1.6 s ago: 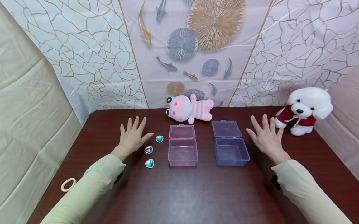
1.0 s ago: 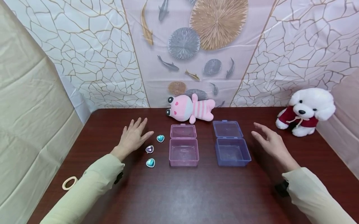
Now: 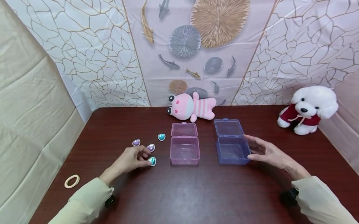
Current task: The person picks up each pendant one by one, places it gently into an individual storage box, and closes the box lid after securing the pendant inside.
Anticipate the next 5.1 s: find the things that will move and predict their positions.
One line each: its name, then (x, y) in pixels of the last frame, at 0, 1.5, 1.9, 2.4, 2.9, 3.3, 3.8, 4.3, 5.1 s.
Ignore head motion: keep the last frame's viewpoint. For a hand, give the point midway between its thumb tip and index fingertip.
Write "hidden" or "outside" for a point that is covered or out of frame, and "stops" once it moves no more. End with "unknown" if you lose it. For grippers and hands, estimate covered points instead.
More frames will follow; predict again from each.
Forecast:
teal heart pendant: (152, 161) (155, 161) (174, 132) (232, 145) (239, 148) (241, 154) (242, 157) (241, 159) (241, 160)
left hand: (155, 159) (158, 160) (178, 133) (234, 143) (242, 148) (244, 152) (244, 154) stops

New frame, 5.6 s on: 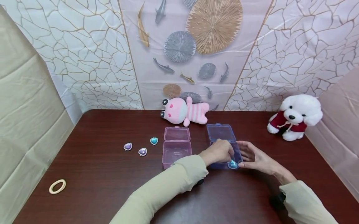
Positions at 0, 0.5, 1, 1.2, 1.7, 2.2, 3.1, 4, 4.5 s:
teal heart pendant: (154, 141) (154, 141) (155, 141) (154, 140) (153, 138) (179, 123) (229, 148) (232, 150) (231, 151)
left hand: (234, 156) (176, 126) (159, 137) (159, 139) (157, 136) (183, 123) (231, 148) (235, 150) (233, 151)

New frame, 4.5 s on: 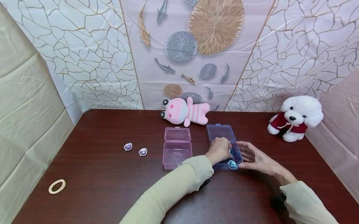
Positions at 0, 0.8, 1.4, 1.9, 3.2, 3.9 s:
left hand: (234, 152) (231, 152) (235, 149) (188, 128) (132, 144) (133, 143)
right hand: (240, 153) (240, 153) (240, 152) (234, 141) (191, 152) (190, 152)

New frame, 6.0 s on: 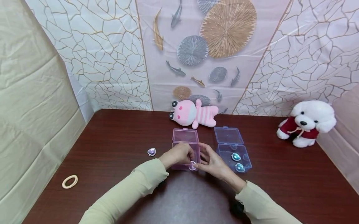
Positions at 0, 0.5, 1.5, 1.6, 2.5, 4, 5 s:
purple heart pendant: (151, 152) (152, 152) (169, 142) (176, 144) (193, 155) (192, 151) (192, 151)
pink translucent storage box: (186, 156) (186, 156) (186, 156) (186, 156) (186, 156) (186, 156) (182, 148)
left hand: (195, 162) (160, 143) (176, 141) (180, 142) (196, 152) (174, 133) (175, 142)
right hand: (199, 154) (199, 154) (199, 154) (199, 154) (199, 154) (199, 154) (197, 146)

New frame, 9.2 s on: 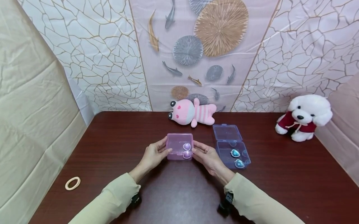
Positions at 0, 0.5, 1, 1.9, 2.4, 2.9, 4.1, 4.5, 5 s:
left hand: (174, 142) (172, 141) (172, 139) (213, 128) (219, 129) (221, 128) (222, 143) stops
right hand: (196, 145) (197, 144) (198, 143) (248, 135) (248, 150) (247, 150) (246, 146) stops

